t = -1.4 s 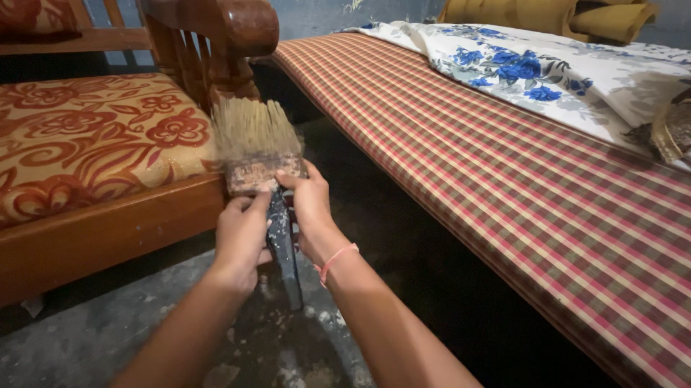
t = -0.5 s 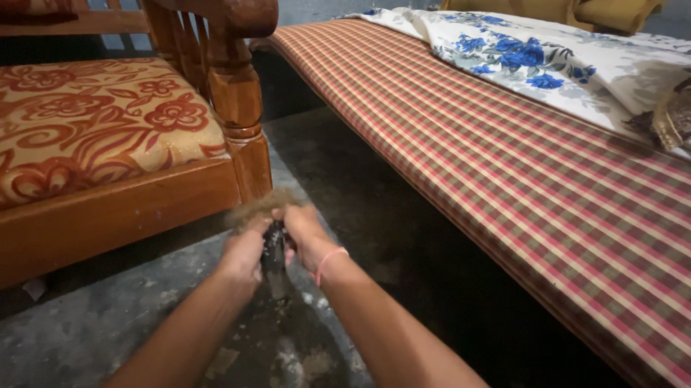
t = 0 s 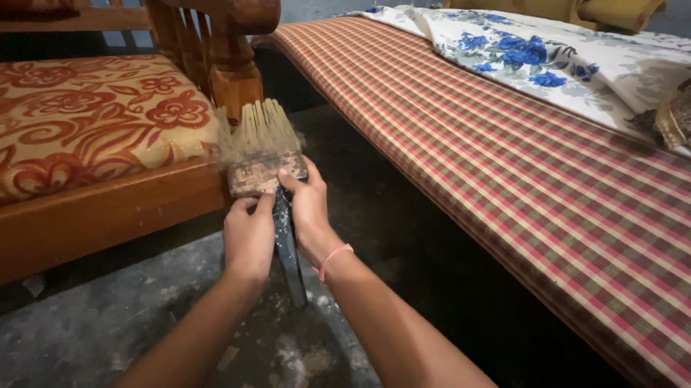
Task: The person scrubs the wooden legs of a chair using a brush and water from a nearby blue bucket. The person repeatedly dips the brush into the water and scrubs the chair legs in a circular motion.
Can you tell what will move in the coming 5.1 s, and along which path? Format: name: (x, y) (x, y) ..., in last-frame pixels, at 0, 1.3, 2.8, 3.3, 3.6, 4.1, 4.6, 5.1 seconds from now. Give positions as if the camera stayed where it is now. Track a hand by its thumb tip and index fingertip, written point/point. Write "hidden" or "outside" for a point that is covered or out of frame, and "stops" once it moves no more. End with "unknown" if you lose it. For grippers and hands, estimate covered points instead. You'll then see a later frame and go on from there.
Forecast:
wide paintbrush with black handle: (267, 175) (273, 247) (282, 265) (271, 247) (255, 243) (250, 253) (283, 250) (304, 245)
left hand: (269, 191)/(266, 199) (270, 266)/(281, 293) (279, 281)/(283, 298) (267, 264)/(277, 281) (255, 269)/(267, 297) (254, 277)/(277, 293) (284, 273)/(304, 287) (293, 277)/(308, 287)
right hand: (281, 171)/(285, 153) (273, 255)/(267, 257) (278, 272)/(277, 269) (265, 256)/(276, 244) (251, 260)/(260, 241) (247, 273)/(257, 244) (282, 265)/(296, 245) (296, 262)/(312, 248)

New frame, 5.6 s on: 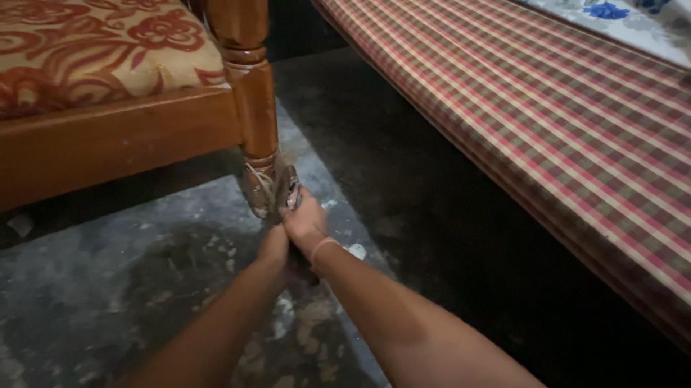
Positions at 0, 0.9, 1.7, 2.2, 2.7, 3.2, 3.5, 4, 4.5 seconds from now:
wide paintbrush with black handle: (289, 192) (215, 205) (298, 203) (332, 193) (271, 200) (224, 207) (263, 212) (296, 220) (268, 216)
left hand: (292, 216)/(305, 226) (221, 243)/(235, 247) (311, 234)/(323, 240) (334, 216)/(345, 223) (268, 235)/(277, 242) (230, 240)/(245, 244) (268, 238)/(281, 242) (294, 247)/(305, 253) (268, 241)/(281, 243)
right hand: (282, 208)/(297, 188) (209, 223)/(219, 209) (299, 221)/(310, 203) (324, 208)/(332, 200) (262, 221)/(269, 210) (217, 225)/(218, 219) (259, 230)/(260, 217) (291, 238)/(295, 229) (258, 233)/(256, 227)

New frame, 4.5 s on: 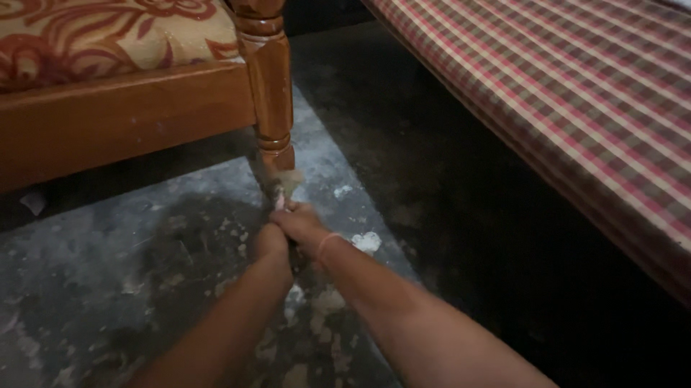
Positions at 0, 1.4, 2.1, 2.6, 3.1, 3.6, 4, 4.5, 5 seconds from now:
wide paintbrush with black handle: (280, 198) (283, 219) (278, 177) (276, 212) (279, 231) (271, 177) (277, 182) (284, 229) (288, 186)
left hand: (280, 224)/(293, 226) (292, 217)/(294, 215) (279, 228)/(274, 205) (278, 244)/(284, 237) (281, 244)/(286, 250) (271, 225)/(269, 204) (277, 233)/(271, 215) (290, 242)/(295, 259) (292, 217)/(283, 206)
right hand: (271, 215)/(268, 209) (299, 218)/(289, 227) (280, 214)/(288, 187) (279, 238)/(291, 222) (278, 238)/(275, 244) (273, 212)/(284, 186) (279, 222)/(291, 195) (286, 239)/(284, 244) (295, 210)/(299, 192)

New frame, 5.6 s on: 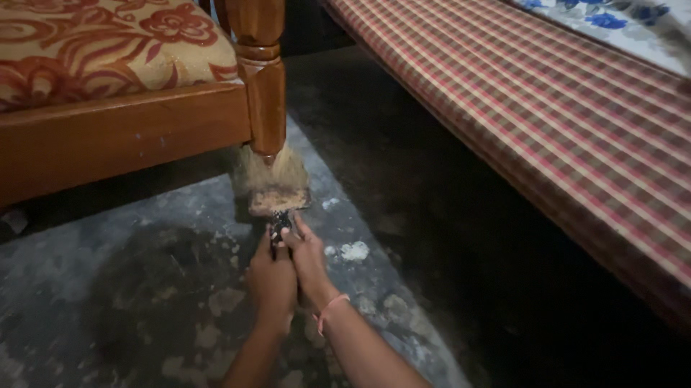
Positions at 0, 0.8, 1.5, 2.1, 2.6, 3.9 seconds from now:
wide paintbrush with black handle: (279, 200) (272, 213) (285, 175) (270, 215) (258, 121) (275, 98)
left hand: (280, 238)/(270, 224) (277, 239)/(273, 233) (283, 216)/(274, 203) (275, 236)/(276, 239) (261, 170)/(258, 150) (274, 124)/(294, 141)
right hand: (282, 229)/(292, 210) (280, 236)/(284, 220) (290, 209)/(298, 190) (277, 233)/(273, 229) (263, 158)/(273, 135) (276, 121)/(278, 108)

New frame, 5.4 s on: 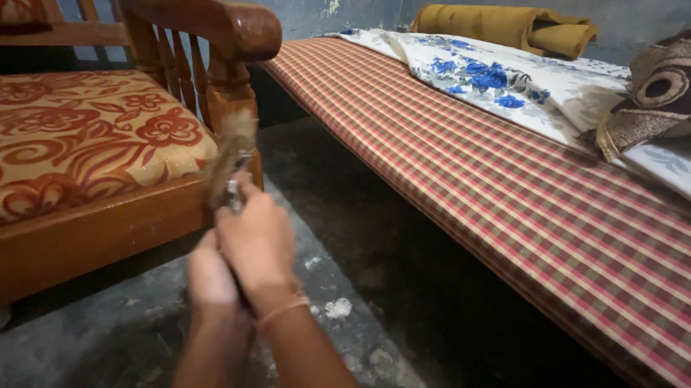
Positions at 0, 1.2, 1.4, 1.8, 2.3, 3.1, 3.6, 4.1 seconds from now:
wide paintbrush with black handle: (230, 183) (277, 188) (227, 203) (252, 204) (257, 190) (248, 227) (237, 209) (246, 204)
left hand: (224, 224)/(252, 215) (267, 218)/(284, 221) (238, 246)/(265, 230) (259, 235)/(283, 230) (264, 244)/(274, 231) (246, 259)/(244, 248) (234, 255)/(246, 241) (234, 239)/(255, 234)
right hand: (226, 210)/(237, 177) (267, 213)/(279, 186) (233, 234)/(240, 197) (258, 228)/(267, 200) (265, 222)/(268, 206) (252, 249)/(255, 237) (237, 238)/(249, 217) (241, 230)/(253, 211)

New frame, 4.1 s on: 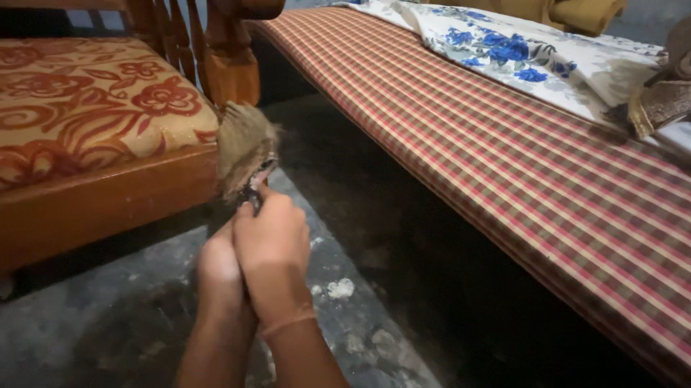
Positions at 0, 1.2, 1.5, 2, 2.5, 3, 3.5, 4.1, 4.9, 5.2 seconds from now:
wide paintbrush with black handle: (249, 176) (259, 175) (255, 165) (258, 152) (266, 256) (235, 161) (242, 197) (255, 244) (260, 203) (259, 244)
left hand: (238, 211)/(259, 207) (274, 210)/(251, 203) (265, 219)/(242, 199) (267, 202)/(246, 182) (269, 271)/(267, 278) (244, 206)/(236, 192) (248, 241)/(244, 227) (257, 267)/(265, 263) (263, 237)/(261, 226) (261, 266)/(269, 269)
right hand: (244, 201)/(257, 183) (277, 208)/(275, 192) (271, 205)/(270, 190) (270, 191)/(271, 176) (272, 267)/(275, 258) (249, 191)/(250, 175) (253, 227)/(255, 213) (263, 255)/(269, 248) (271, 230)/(271, 219) (268, 261)/(267, 251)

